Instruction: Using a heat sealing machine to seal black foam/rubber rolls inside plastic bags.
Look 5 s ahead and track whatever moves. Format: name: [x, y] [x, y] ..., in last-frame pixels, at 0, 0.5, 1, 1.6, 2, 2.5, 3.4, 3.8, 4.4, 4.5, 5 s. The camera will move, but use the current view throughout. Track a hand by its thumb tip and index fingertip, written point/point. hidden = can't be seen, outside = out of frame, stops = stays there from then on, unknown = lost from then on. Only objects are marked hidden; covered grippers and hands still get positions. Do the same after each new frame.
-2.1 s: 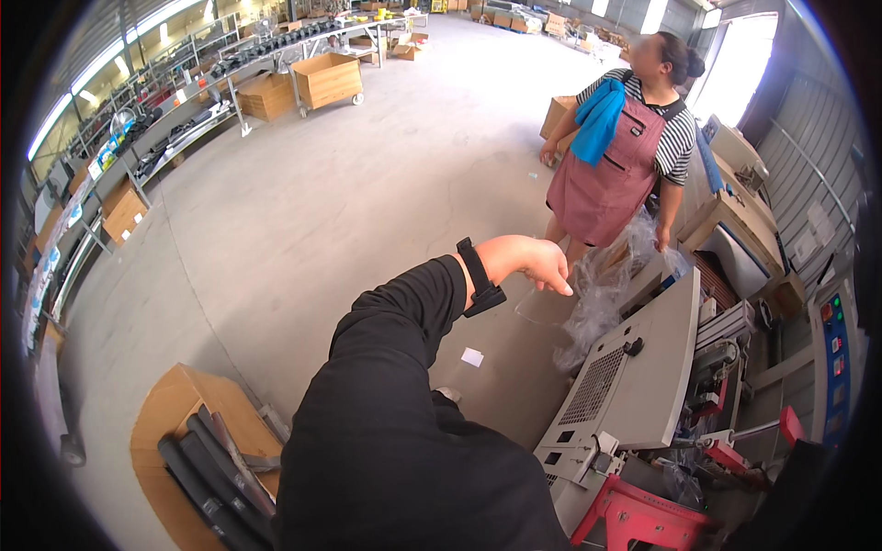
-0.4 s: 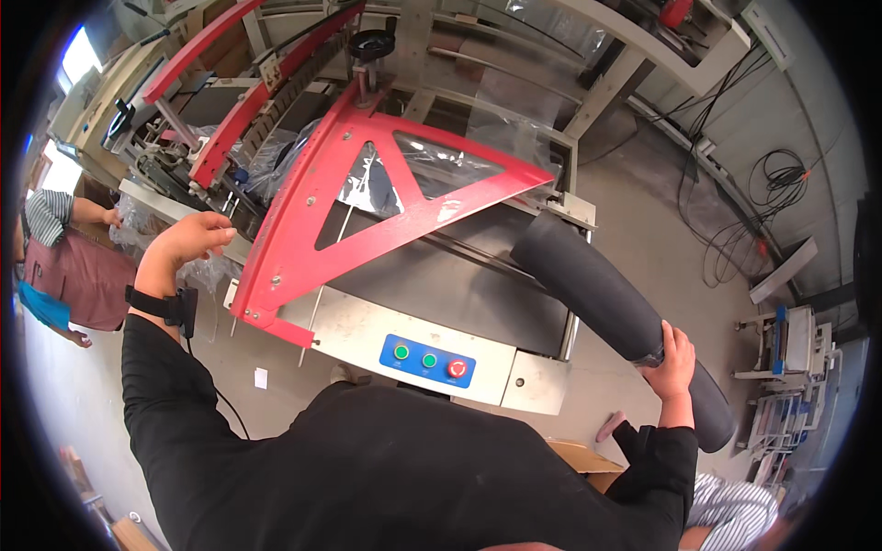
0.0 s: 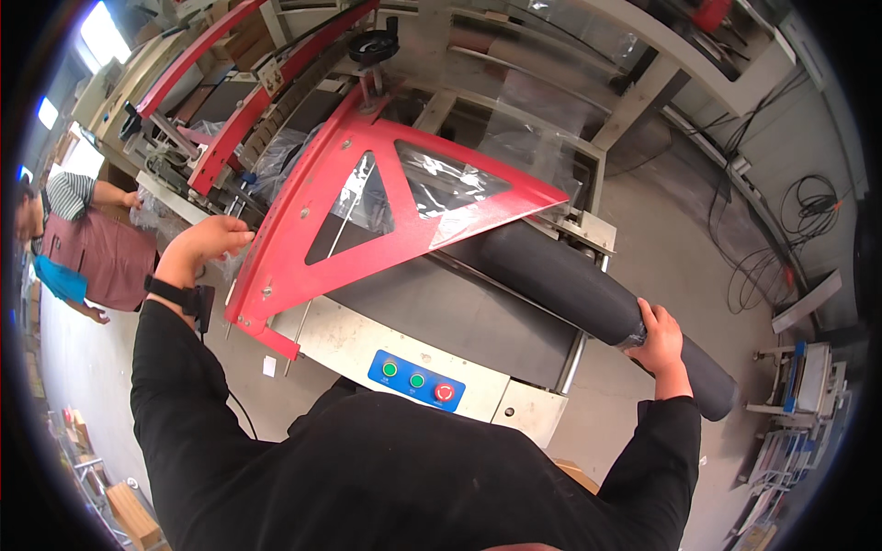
black foam roll: [613, 311] [516, 236] [368, 161] [286, 165] [242, 157] [249, 155] [186, 134] stops
left hand: [252, 237]/[247, 240] [270, 196]/[263, 221] [292, 183]/[318, 210] [301, 195]/[304, 206] [282, 189]/[292, 201] [275, 215]/[280, 233] [178, 273]/[191, 271] [189, 307]/[200, 310] [208, 392]/[217, 399] [204, 382]/[215, 389] [209, 353]/[220, 360]
right hand: [635, 351]/[643, 301] [573, 293]/[576, 237] [606, 330]/[640, 276] [595, 300]/[629, 261] [563, 277]/[595, 234] [535, 250]/[551, 229] [577, 206]/[553, 210] [587, 216]/[559, 223] [603, 191]/[568, 189] [605, 204]/[574, 203] [604, 253]/[585, 264]

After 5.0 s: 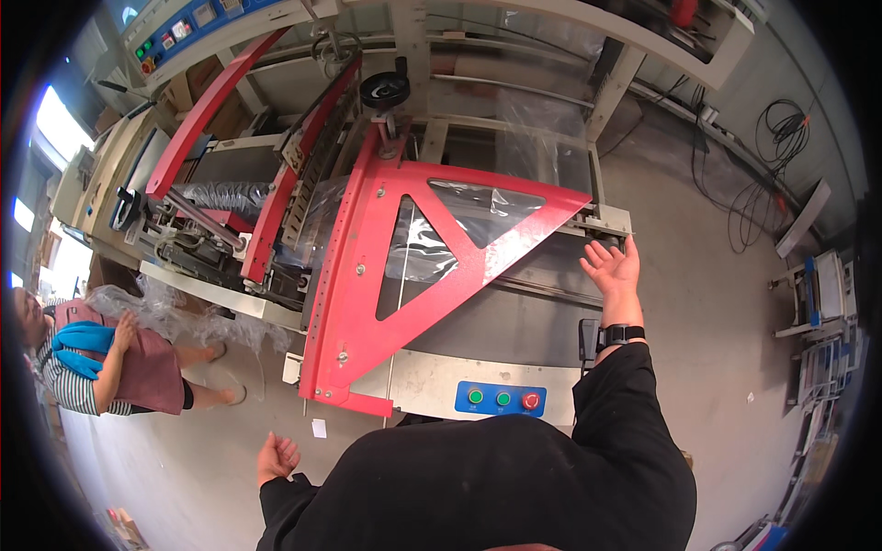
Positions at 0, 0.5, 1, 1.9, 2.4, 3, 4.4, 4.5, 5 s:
black foam roll: hidden hidden hidden hidden [519, 538] [519, 538] outside outside [665, 545]
left hand: [269, 433]/[282, 438] [279, 440]/[291, 445] [279, 436]/[290, 443] [342, 362]/[338, 363] [449, 489]/[441, 475] [539, 486]/[537, 473] outside unknown

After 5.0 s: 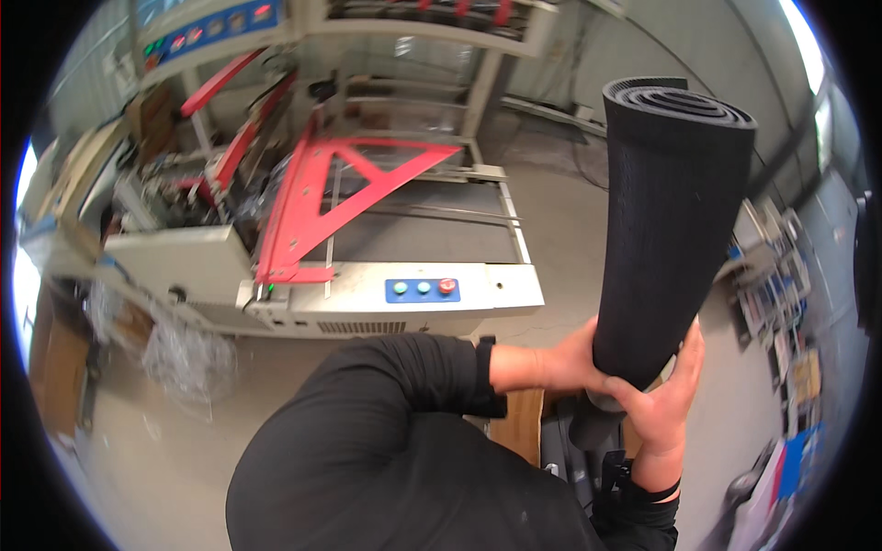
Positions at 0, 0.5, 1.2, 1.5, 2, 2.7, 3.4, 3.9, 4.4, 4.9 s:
black foam roll: [637, 337] [549, 213] [562, 206] [539, 194] [555, 193] [491, 180] [407, 196] [363, 186] [320, 178] [284, 163]
left hand: [622, 402]/[632, 313] [558, 229]/[540, 206] [431, 206]/[413, 222] [412, 184]/[413, 182] [433, 237]/[425, 248] [409, 213]/[401, 209] [286, 188]/[306, 195] [281, 196]/[291, 200] [273, 194]/[285, 202] [277, 198]/[281, 209]
right hand: [606, 386]/[697, 314] [551, 277]/[590, 219] [589, 233]/[582, 203] [569, 219]/[560, 193] [592, 219]/[582, 194] [517, 208]/[505, 181] [547, 225]/[562, 186] [505, 203]/[515, 172] [465, 191]/[473, 163] [462, 173]/[450, 177]

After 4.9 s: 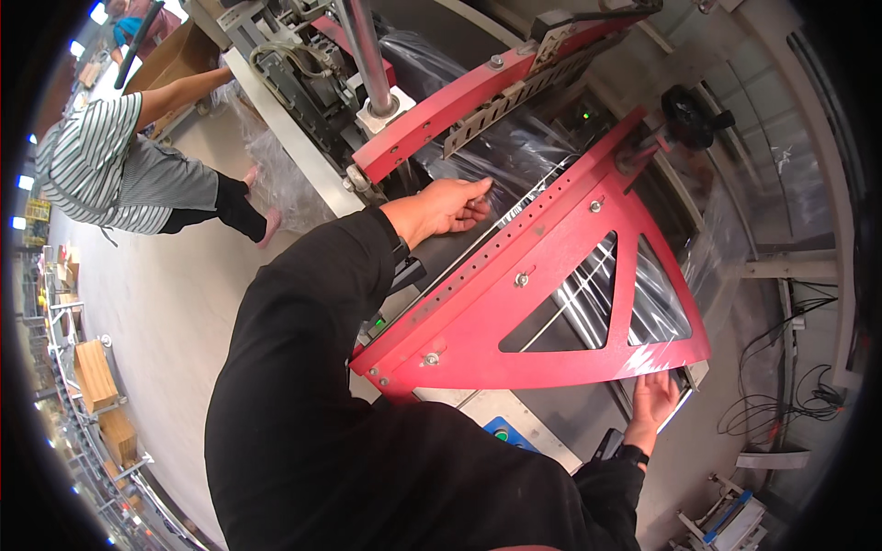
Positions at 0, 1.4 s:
black foam roll: [531, 186] [532, 261]
left hand: [489, 180]/[482, 199] [278, 429]/[297, 396]
right hand: [677, 379]/[668, 356] [715, 373]/[690, 340]

